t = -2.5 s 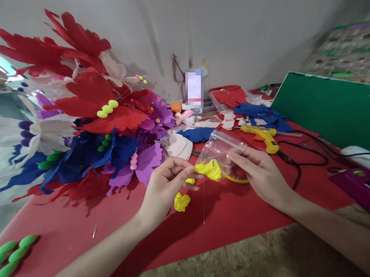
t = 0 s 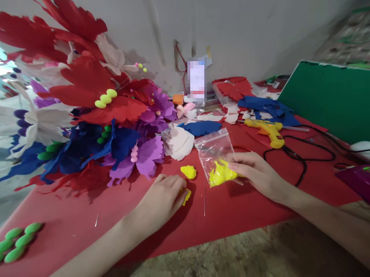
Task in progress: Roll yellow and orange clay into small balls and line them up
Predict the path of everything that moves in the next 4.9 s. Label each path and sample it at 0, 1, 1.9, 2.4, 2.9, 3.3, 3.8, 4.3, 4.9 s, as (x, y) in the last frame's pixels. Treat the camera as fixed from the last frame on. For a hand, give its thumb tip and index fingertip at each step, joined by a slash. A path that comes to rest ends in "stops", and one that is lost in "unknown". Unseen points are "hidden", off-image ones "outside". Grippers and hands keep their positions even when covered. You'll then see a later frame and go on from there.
clear zip bag of yellow clay: (217, 160) (216, 172) (209, 178) (212, 181) (206, 181) (207, 189) stops
left hand: (186, 191)/(182, 197) (186, 163)/(196, 157) (187, 181)/(200, 177) (198, 186)/(210, 191) (195, 181)/(211, 181) (199, 184)/(216, 179) (210, 195)/(213, 179) (212, 196)/(213, 182) (207, 186)/(210, 190)
right hand: (223, 166)/(237, 180) (221, 171)/(227, 183) (219, 162)/(222, 175) (221, 160)/(222, 173) (211, 177)/(212, 183) (213, 175)/(211, 188) (210, 181)/(202, 186) (207, 185)/(205, 174) (207, 181)/(199, 163)

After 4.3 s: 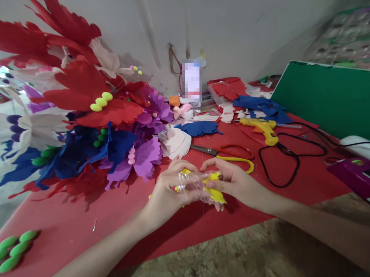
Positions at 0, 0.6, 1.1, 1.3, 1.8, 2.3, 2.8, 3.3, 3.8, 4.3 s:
clear zip bag of yellow clay: (202, 187) (201, 187) (205, 185) (205, 186) (216, 167) (224, 157) (222, 160) (209, 167) (204, 185) (222, 218)
left hand: (208, 194)/(209, 181) (203, 185)/(206, 188) (207, 187)/(211, 178) (209, 187)/(211, 181) (187, 182)/(190, 182) (177, 191)/(181, 196) (169, 223)/(188, 198) (193, 222)/(193, 182) (197, 172)/(208, 180) (216, 197)/(221, 212)
right hand: (203, 184)/(202, 173) (203, 180)/(195, 162) (207, 177)/(200, 156) (205, 180)/(199, 156) (221, 160)/(216, 147) (231, 150)/(228, 141) (230, 153)/(226, 145) (216, 171)/(213, 171) (213, 179)/(214, 195) (210, 189)/(218, 203)

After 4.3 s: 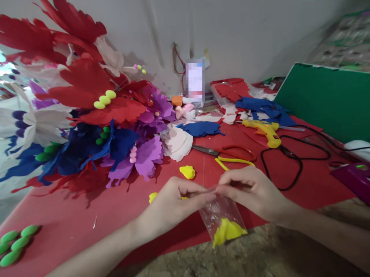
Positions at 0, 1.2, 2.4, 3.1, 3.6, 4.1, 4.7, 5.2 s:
clear zip bag of yellow clay: (223, 219) (215, 220) (220, 216) (200, 202) (185, 186) (187, 170) (213, 105) (214, 105)
clear zip bag of green clay: hidden hidden hidden (211, 96) (189, 179) (189, 170) (211, 107) (209, 108)
left hand: (217, 198)/(222, 213) (214, 201)/(197, 222) (210, 194)/(221, 222) (202, 178)/(201, 190) (190, 159)/(185, 173) (185, 156)/(183, 151) (205, 171)/(209, 187) unknown
right hand: (211, 190)/(220, 204) (214, 199)/(225, 217) (210, 109)/(213, 105) (216, 82)/(213, 83) (178, 154)/(178, 156) (180, 153)/(180, 149) (212, 92)/(211, 94) unknown

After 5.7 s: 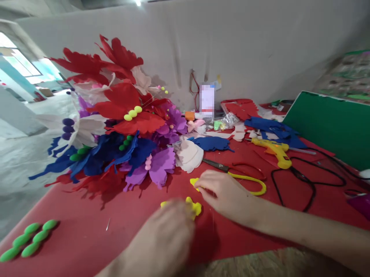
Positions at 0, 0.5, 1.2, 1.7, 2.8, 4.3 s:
right hand: (202, 187)/(196, 193) (186, 242)/(181, 203) (188, 210)/(186, 183) (203, 182)/(195, 171) (210, 204)/(198, 197) (209, 266)/(189, 226)

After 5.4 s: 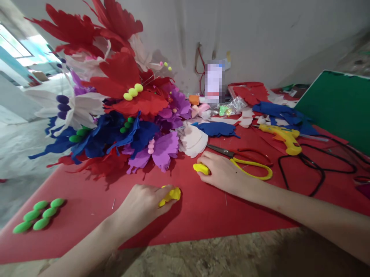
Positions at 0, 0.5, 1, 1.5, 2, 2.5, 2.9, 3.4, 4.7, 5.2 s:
small yellow clay lump: (201, 168) (202, 161) (205, 162) (201, 163) (209, 160) stops
larger yellow clay lump: (174, 194) (193, 167) (188, 181) (184, 178) (180, 173) (207, 170) (223, 175) (227, 207) (231, 190) (216, 212)
small yellow clay lump: (162, 202) (183, 164) (187, 166) (191, 168) (187, 168) stops
left hand: (170, 197)/(171, 194) (189, 171)/(188, 173) (194, 159)/(203, 150) (184, 173)/(191, 167) (191, 158)/(199, 154) (201, 149)/(222, 139) (201, 168)/(202, 143) (212, 210)/(207, 219) (186, 217)/(191, 182) (220, 237)/(207, 207)
right hand: (201, 171)/(199, 170) (204, 160)/(196, 161) (208, 169)/(201, 140) (202, 165)/(197, 164) (207, 166)/(202, 141) (198, 190)/(203, 137) (209, 182)/(205, 175) (212, 223)/(224, 224) (216, 175)/(213, 189) (216, 232)/(199, 211)

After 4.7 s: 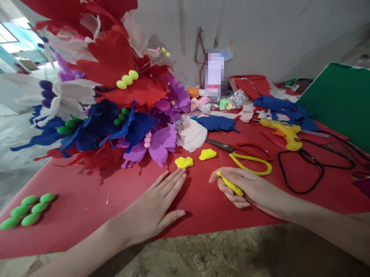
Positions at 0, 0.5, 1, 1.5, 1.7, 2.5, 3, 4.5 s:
larger yellow clay lump: (231, 185) (215, 208) (221, 202) (214, 201) (215, 204) (159, 192) (213, 177) (202, 202)
left hand: (183, 211)/(190, 176) (219, 233)/(206, 202) (214, 207)/(202, 210) (217, 215)/(209, 199) (223, 211)/(204, 209) (167, 178)/(152, 201) (177, 193)/(195, 176) (211, 240)/(203, 177)
right hand: (216, 169)/(212, 184) (215, 228)/(198, 206) (207, 216)/(233, 229) (211, 203)/(227, 221) (202, 211)/(221, 226) (205, 173)/(226, 190) (205, 180)/(207, 189) (204, 207)/(196, 194)

